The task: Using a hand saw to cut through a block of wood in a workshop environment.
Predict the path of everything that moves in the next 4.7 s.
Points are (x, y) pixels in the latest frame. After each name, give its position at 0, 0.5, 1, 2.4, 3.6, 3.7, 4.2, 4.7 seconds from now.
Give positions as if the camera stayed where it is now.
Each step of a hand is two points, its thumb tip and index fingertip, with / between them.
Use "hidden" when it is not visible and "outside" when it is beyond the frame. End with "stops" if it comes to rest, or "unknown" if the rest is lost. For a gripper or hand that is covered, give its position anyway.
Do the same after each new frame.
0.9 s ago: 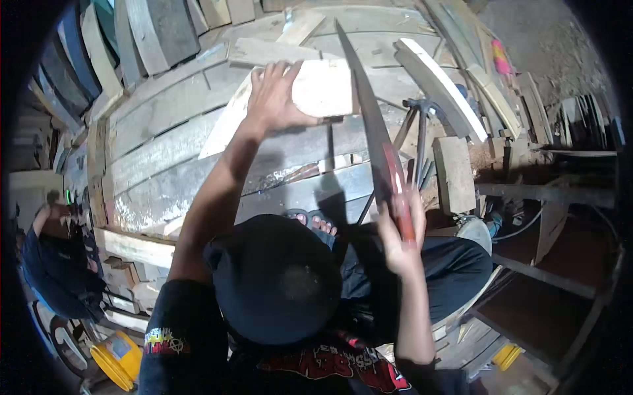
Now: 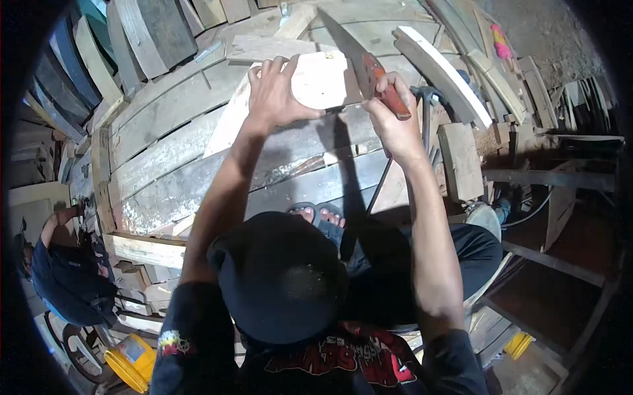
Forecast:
hand saw with red-brown handle: (363, 65) (364, 76) (369, 97) (370, 148) (381, 160) (368, 130) (383, 166) (387, 177)
left hand: (319, 119)/(296, 58) (312, 119)/(293, 58) (306, 121)/(289, 61) (291, 109)/(277, 53) (307, 117)/(290, 57) (307, 121)/(289, 60) (304, 110)/(290, 53) (305, 113)/(289, 54)
right hand: (364, 119)/(379, 102) (366, 143)/(380, 134) (367, 162)/(374, 140) (368, 221)/(387, 212) (382, 247)/(400, 248) (378, 204)/(393, 202) (384, 263)/(401, 263) (389, 272)/(405, 274)

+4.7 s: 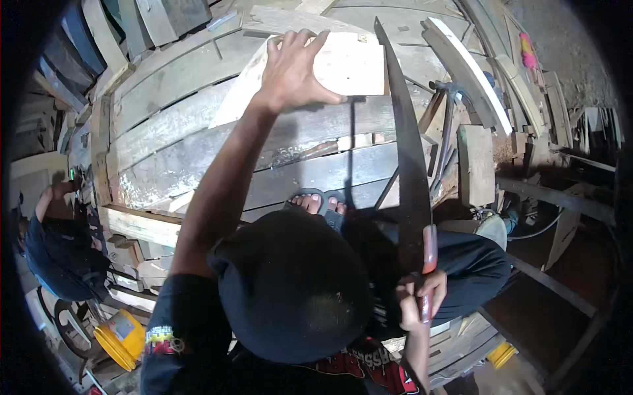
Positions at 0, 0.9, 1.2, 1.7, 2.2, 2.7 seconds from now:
hand saw with red-brown handle: (412, 176) (411, 81) (410, 175) (405, 173) (415, 179) (413, 178)
left hand: (332, 96)/(323, 31) (332, 109)/(324, 41) (330, 103)/(321, 35) (324, 93)/(319, 30) stops
right hand: (401, 276)/(417, 280) (395, 155)/(411, 135) (404, 275)/(419, 273) (398, 258)/(411, 258) (398, 277)/(414, 279) (405, 271)/(423, 274)

